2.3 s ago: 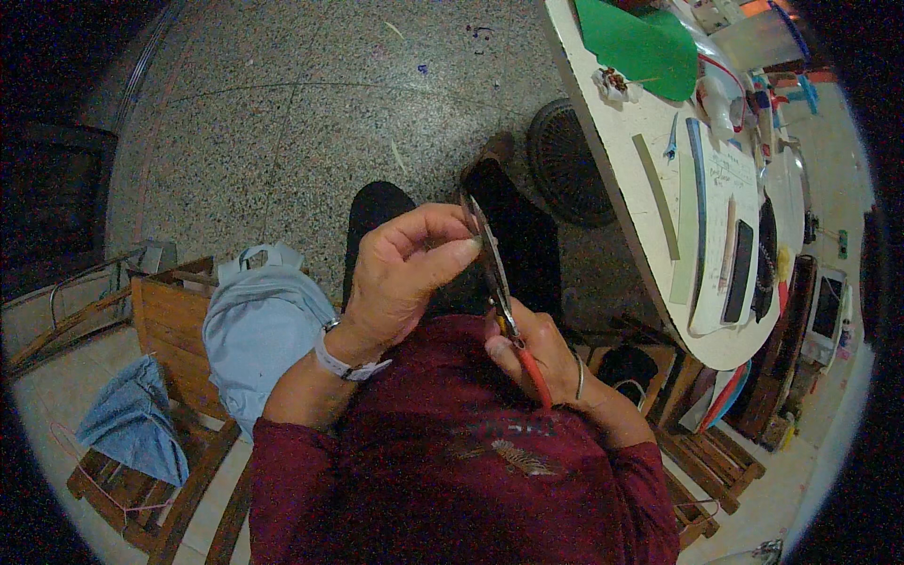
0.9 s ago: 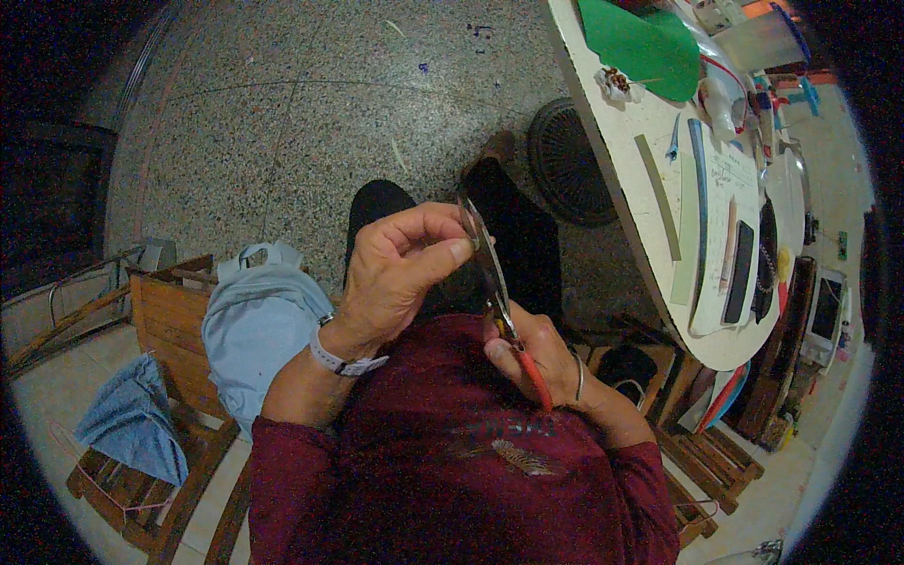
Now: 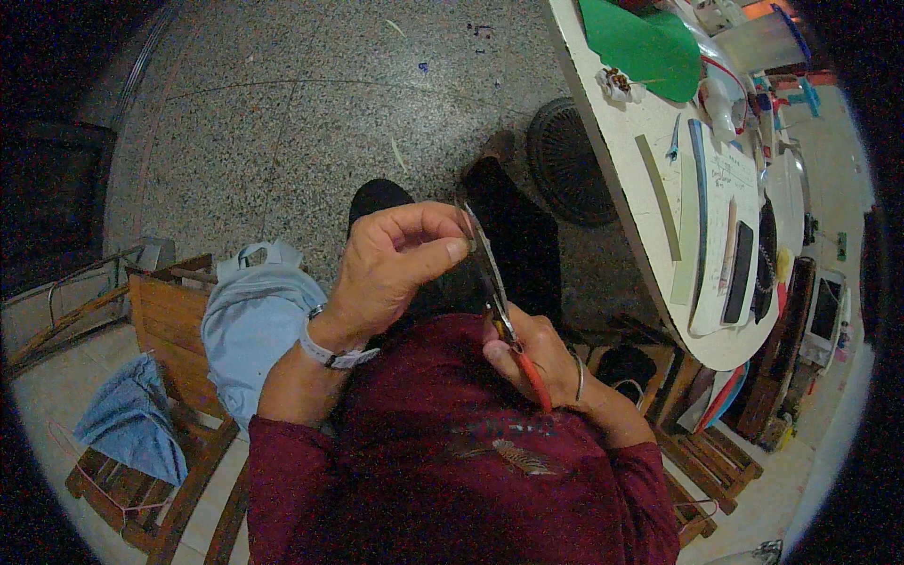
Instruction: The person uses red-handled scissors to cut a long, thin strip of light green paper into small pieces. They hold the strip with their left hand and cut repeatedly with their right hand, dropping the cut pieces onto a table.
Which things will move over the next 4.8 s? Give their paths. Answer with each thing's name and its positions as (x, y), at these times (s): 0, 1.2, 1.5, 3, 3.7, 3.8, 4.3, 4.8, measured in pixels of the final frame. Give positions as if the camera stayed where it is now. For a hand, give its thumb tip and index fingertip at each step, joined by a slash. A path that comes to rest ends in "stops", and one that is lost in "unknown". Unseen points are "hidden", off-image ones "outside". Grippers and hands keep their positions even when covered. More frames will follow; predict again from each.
red-handled scissors: (500, 309) (510, 277) (495, 271) (492, 270) (500, 286) (502, 283) (549, 301) (573, 310)
narrow light green paper strip: (661, 196) (661, 196) (661, 196) (661, 196) (684, 200) (678, 189) (587, 150) (617, 208)
small light green paper piece: (469, 244) (482, 172) (591, 43) hidden hidden hidden hidden hidden
left hand: (458, 247)/(450, 251) (473, 169)/(478, 165) (586, 30)/(580, 32) outside (631, 167)/(642, 165) (620, 178)/(628, 172) (548, 196)/(542, 188) (560, 215)/(547, 195)
right hand: (480, 351)/(497, 337) (512, 303)/(520, 291) (502, 297)/(513, 283) (497, 296)/(500, 288) (498, 294)/(506, 285) (502, 297)/(508, 287) (541, 331)/(552, 328) (564, 339)/(570, 333)

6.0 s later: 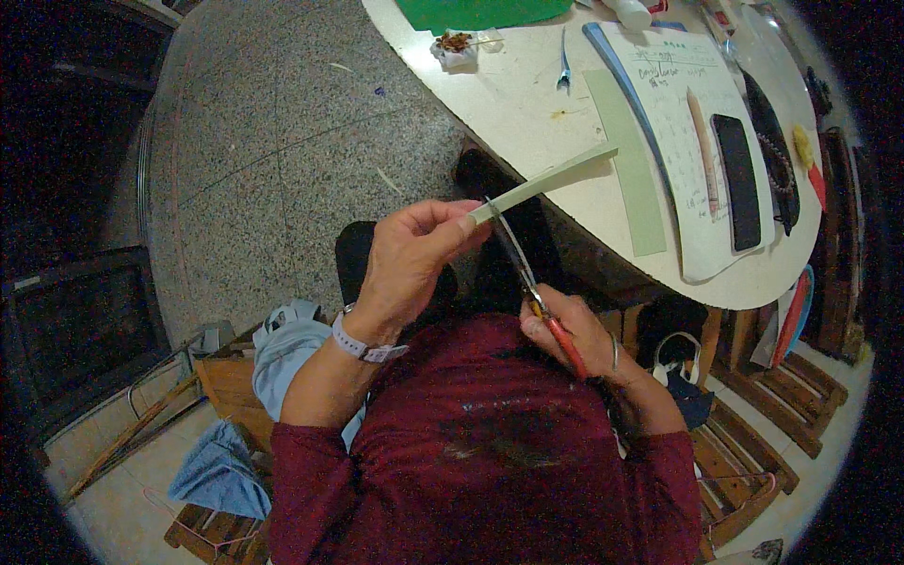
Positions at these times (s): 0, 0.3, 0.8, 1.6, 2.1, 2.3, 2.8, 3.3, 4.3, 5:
red-handled scissors: (534, 294) (531, 296) (529, 294) (531, 294) (539, 285) (539, 282) (538, 275) (522, 293) (515, 303) (510, 309)
narrow light green paper strip: (541, 182) (544, 184) (547, 182) (548, 181) (559, 169) (560, 165) (568, 158) stops
small light green paper piece: hidden hidden hidden hidden hidden hidden (494, 193) (476, 228) (469, 237) (465, 244)
left hand: (468, 217)/(477, 212) (469, 217)/(476, 213) (471, 212)/(480, 210) (474, 208)/(481, 208) (489, 195)/(494, 196) (491, 192)/(496, 193) (486, 191)/(491, 195) (468, 226)/(472, 229) (460, 243)/(466, 235) (452, 245)/(460, 239)
right hand: (520, 328)/(533, 319) (522, 323)/(531, 320) (521, 322)/(530, 322) (517, 324)/(535, 317) (524, 310)/(540, 313) (524, 307)/(541, 312) (527, 306)/(536, 313) (511, 326)/(522, 318) (495, 335)/(515, 325) (494, 342)/(509, 335)

